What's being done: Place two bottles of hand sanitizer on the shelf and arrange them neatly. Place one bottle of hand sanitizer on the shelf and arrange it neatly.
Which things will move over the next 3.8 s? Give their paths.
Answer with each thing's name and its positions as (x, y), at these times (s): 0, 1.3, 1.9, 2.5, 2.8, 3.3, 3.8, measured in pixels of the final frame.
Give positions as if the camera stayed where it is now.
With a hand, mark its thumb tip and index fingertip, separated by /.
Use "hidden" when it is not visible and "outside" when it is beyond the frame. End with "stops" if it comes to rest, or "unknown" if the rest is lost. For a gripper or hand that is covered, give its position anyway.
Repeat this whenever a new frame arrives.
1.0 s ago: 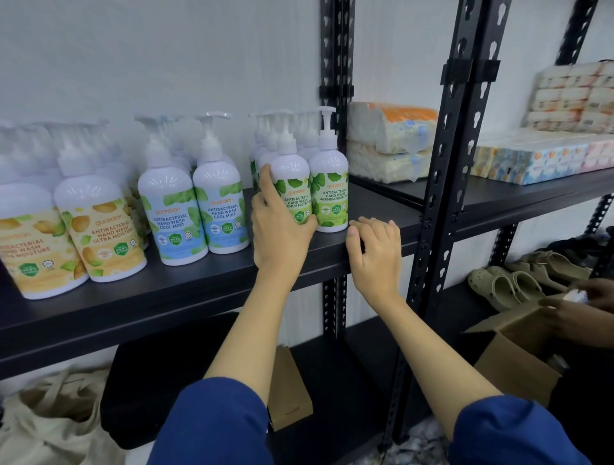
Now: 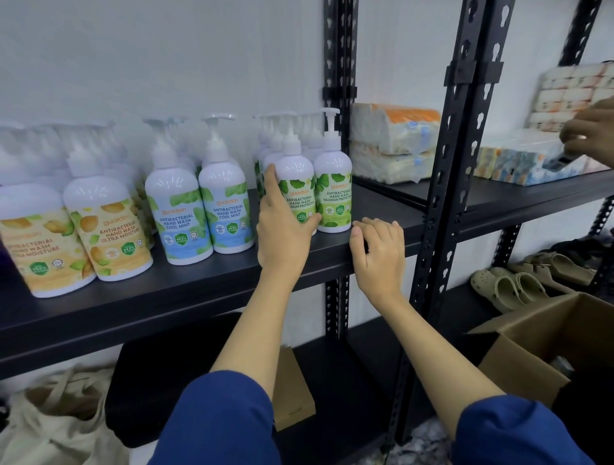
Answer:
right hand: (359, 227)/(355, 228) outside unknown

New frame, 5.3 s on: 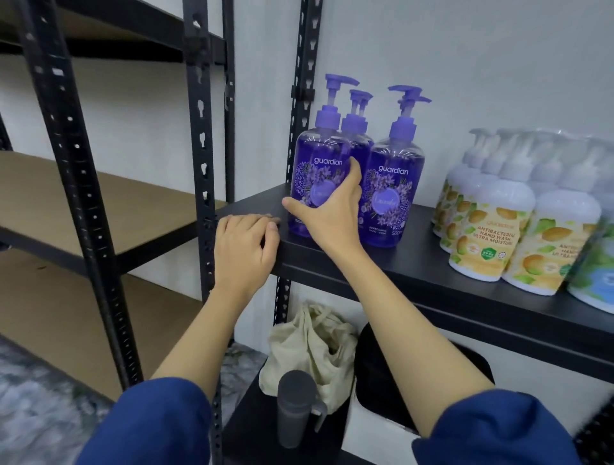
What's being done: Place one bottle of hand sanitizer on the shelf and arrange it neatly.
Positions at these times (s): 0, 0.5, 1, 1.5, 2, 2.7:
purple pump bottle: (319, 173) (323, 172) (327, 172) (334, 174) stops
right hand: (285, 200)/(351, 156) (294, 199)/(356, 144) (305, 196)/(350, 140) (314, 195)/(359, 150) (318, 194)/(360, 155) (365, 203)/(418, 149)

